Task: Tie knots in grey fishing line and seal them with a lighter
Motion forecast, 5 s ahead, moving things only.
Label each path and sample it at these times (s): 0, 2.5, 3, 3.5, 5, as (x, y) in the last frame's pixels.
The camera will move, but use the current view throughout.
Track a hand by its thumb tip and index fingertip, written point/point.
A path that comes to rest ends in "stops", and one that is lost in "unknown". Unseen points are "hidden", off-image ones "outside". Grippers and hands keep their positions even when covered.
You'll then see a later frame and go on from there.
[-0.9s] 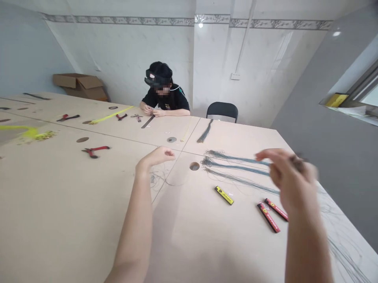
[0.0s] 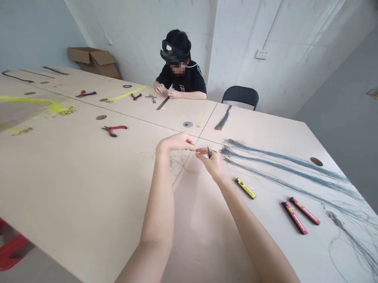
black thread snips: (209, 153) hidden hidden (345, 150) hidden

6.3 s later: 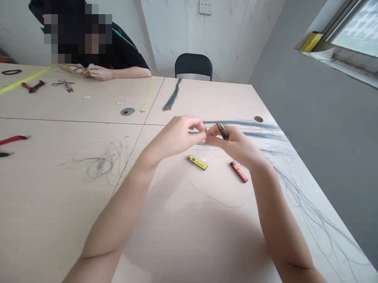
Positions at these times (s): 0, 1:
black thread snips: (223, 131) (247, 110)
single strand of grey fishing line: (206, 136) (212, 112)
right hand: (207, 139)/(208, 144) (218, 109)/(218, 120)

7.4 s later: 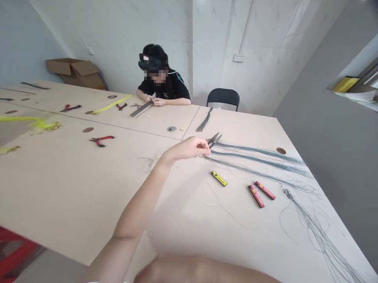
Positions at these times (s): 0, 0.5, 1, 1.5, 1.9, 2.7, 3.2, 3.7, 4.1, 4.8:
black thread snips: (212, 142) (110, 156) (175, 159) (217, 164) (216, 174) (229, 169) (238, 169) (270, 157) (254, 149) (245, 142)
single strand of grey fishing line: (210, 156) (127, 179) (185, 188) (208, 197) (201, 190) (215, 189) (219, 185) (249, 164) (239, 155) (229, 149)
left hand: (211, 154)/(207, 157) (125, 176)/(121, 177) (182, 184)/(179, 192) (206, 191)/(202, 198) (201, 184)/(197, 194) unknown
right hand: outside (121, 271)/(112, 252) (197, 212)/(184, 222) (218, 158)/(210, 163) (200, 188)/(207, 187) (216, 182)/(222, 181) (222, 181)/(229, 179) (248, 160)/(254, 162) (238, 152)/(243, 156) (228, 147)/(235, 152)

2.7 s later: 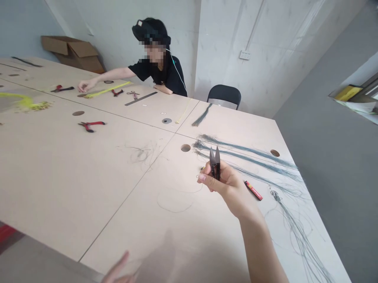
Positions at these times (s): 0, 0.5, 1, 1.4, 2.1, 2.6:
black thread snips: (215, 164) (223, 165) (258, 155) (244, 145) (235, 137) (235, 136)
single strand of grey fishing line: (198, 184) (201, 180) (235, 160) (227, 150) (218, 143) (217, 141)
right hand: (200, 176)/(207, 177) (204, 175)/(213, 175) (235, 156)/(242, 159) (226, 147)/(232, 152) (217, 141)/(224, 148) (220, 139)/(227, 144)

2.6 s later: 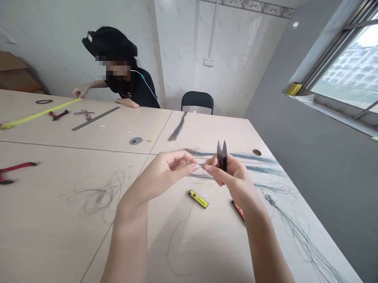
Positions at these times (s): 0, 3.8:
black thread snips: (222, 157) (194, 155)
single strand of grey fishing line: (201, 167) (197, 178)
right hand: (205, 165)/(214, 168) (207, 189)/(195, 197)

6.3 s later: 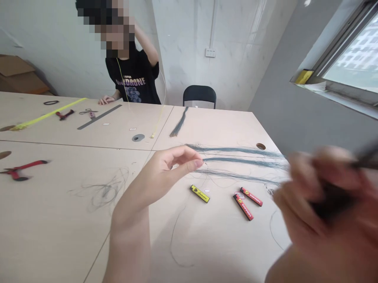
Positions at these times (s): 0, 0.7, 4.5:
black thread snips: (338, 197) (241, 153) (259, 164)
single strand of grey fishing line: (204, 166) (210, 160) (194, 157)
left hand: (204, 160)/(200, 167) (210, 153)/(212, 167) (196, 153)/(194, 156)
right hand: (275, 170)/(275, 174) (212, 157)/(231, 161) (241, 137)/(219, 154)

